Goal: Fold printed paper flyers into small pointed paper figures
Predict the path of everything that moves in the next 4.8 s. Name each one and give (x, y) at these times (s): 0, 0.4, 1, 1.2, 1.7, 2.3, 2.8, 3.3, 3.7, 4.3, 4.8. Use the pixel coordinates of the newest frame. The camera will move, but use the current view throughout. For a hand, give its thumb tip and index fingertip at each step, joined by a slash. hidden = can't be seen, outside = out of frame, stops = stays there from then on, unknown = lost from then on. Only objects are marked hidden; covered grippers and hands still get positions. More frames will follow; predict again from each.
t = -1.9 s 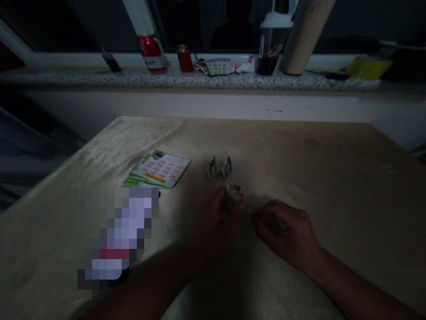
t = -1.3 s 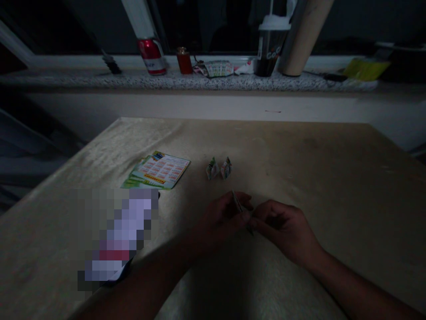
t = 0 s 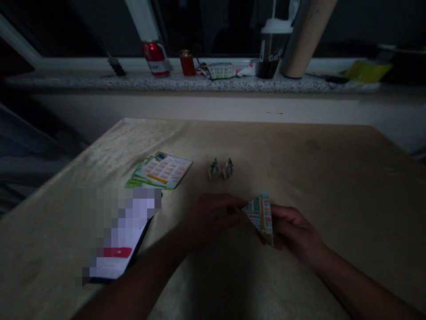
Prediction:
left hand: (247, 219)/(250, 209) (250, 219)/(251, 212) (246, 211)/(246, 205) (246, 219)/(246, 204) (243, 225)/(256, 215) (247, 224)/(256, 217) (247, 226)/(255, 220) stops
right hand: (264, 224)/(253, 225) (264, 227)/(253, 233) (272, 223)/(253, 212) (269, 224)/(256, 212) (266, 229)/(254, 222) (263, 231)/(259, 220) (262, 230)/(259, 218) (262, 230)/(258, 215) (262, 230)/(259, 215) (261, 234)/(260, 210) (262, 230)/(261, 210)

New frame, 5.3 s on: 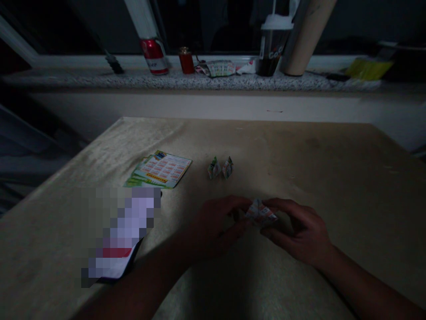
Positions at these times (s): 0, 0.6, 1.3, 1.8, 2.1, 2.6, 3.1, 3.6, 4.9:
folded printed paper flyer: (259, 214) (260, 218) (261, 220) (257, 221) stops
left hand: (248, 225)/(253, 208) (257, 229)/(258, 218) (256, 223)/(255, 224) (256, 224)/(255, 224) (254, 220)/(253, 225) (253, 219)/(250, 228) (255, 220)/(251, 228) (253, 217)/(247, 223) (245, 220)/(242, 223)
right hand: (264, 226)/(263, 208) (262, 227)/(261, 213) (261, 224)/(260, 214) (262, 224)/(259, 220) (261, 227)/(259, 226) (262, 227)/(262, 230) (263, 225)/(265, 230) (258, 225)/(259, 225) (259, 221)/(262, 228)

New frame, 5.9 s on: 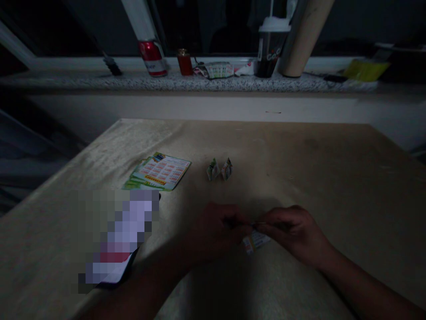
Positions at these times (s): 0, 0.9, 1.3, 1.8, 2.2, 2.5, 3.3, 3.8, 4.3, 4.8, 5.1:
folded printed paper flyer: (254, 237) (256, 218) (255, 218) (257, 220) (255, 234) (254, 242) (253, 229) (253, 221) (256, 213) stops
left hand: (250, 231)/(248, 235) (248, 218)/(245, 224) (253, 225)/(247, 226) (254, 221)/(245, 220) (254, 229)/(251, 233) (249, 234)/(248, 238) (250, 220)/(245, 228) (245, 213)/(242, 221) (249, 214)/(243, 218) (254, 221)/(249, 218) (249, 221)/(250, 213)
right hand: (256, 230)/(257, 234) (258, 221)/(257, 230) (258, 220)/(260, 226) (260, 218)/(260, 221) (255, 224)/(254, 227) (257, 230)/(253, 234) (258, 221)/(251, 219) (260, 218)/(258, 220) (260, 214)/(265, 223) (255, 220)/(258, 222) (253, 222)/(257, 221)

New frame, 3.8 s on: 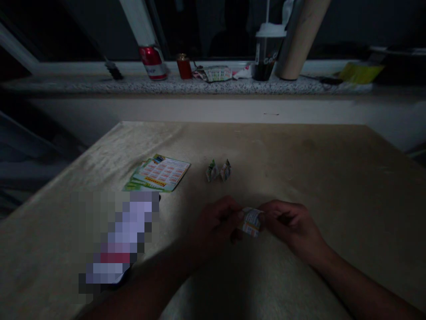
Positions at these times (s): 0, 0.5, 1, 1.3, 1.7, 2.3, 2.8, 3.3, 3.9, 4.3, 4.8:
folded printed paper flyer: (251, 221) (254, 213) (255, 212) (255, 212) (250, 210) (249, 214) (253, 221) (254, 221) (247, 207) (249, 209) (253, 214)
left hand: (244, 214)/(241, 221) (247, 214)/(242, 219) (252, 221)/(247, 219) (248, 222)/(249, 214) (247, 220)/(247, 205) (250, 223)/(254, 208) (255, 231)/(256, 209) (253, 229)/(254, 208) (249, 215)/(251, 203) (236, 210)/(241, 198) (240, 212)/(244, 210)
right hand: (258, 218)/(256, 220) (258, 214)/(263, 223) (253, 220)/(257, 222) (251, 222)/(255, 221) (257, 220)/(257, 220) (258, 218)/(258, 220) (261, 214)/(261, 218) (262, 213)/(261, 211) (259, 221)/(254, 214) (264, 218)/(260, 215) (270, 215)/(265, 218)

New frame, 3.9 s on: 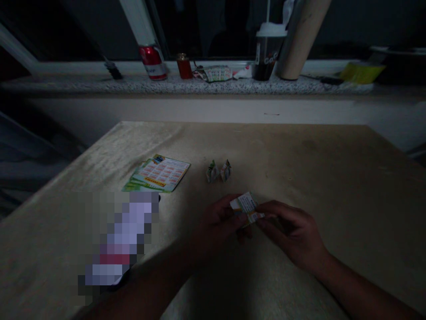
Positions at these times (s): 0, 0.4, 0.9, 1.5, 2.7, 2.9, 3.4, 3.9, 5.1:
folded printed paper flyer: (247, 208) (249, 210) (253, 215) (254, 217) (258, 228) (257, 228) (256, 222) (252, 217) (249, 213)
left hand: (249, 216)/(251, 203) (236, 211)/(241, 199) (240, 213)/(244, 211) (240, 215)/(246, 215) (249, 219)/(239, 230) (247, 219)/(229, 229) (243, 217)/(231, 230) (249, 220)/(236, 213) (245, 214)/(229, 207)
right hand: (259, 222)/(254, 215) (264, 219)/(261, 216) (270, 216)/(265, 219) (266, 218)/(265, 219) (264, 219)/(271, 234) (264, 218)/(272, 234) (257, 221)/(266, 209) (254, 216)/(272, 218) (260, 212)/(270, 209)

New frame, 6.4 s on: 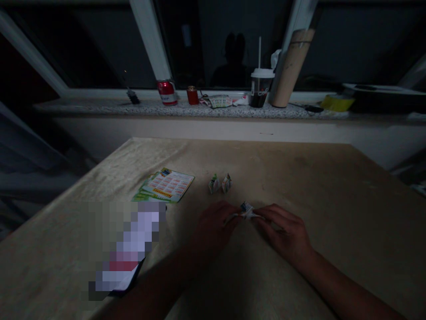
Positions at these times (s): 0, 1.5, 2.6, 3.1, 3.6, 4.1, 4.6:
folded printed paper flyer: (247, 212) (248, 225) (250, 231) (250, 233) (250, 236) (251, 236) (251, 229)
left hand: (239, 217)/(244, 215) (251, 226)/(249, 233) (255, 230)/(249, 235) (253, 231)/(247, 233) (250, 227)/(243, 229) (248, 225)/(242, 229) (250, 224)/(247, 230)
right hand: (256, 221)/(250, 215) (255, 226)/(258, 236) (256, 226)/(261, 243) (257, 227)/(264, 245) (256, 230)/(263, 246) (257, 230)/(265, 246) (258, 225)/(266, 242)

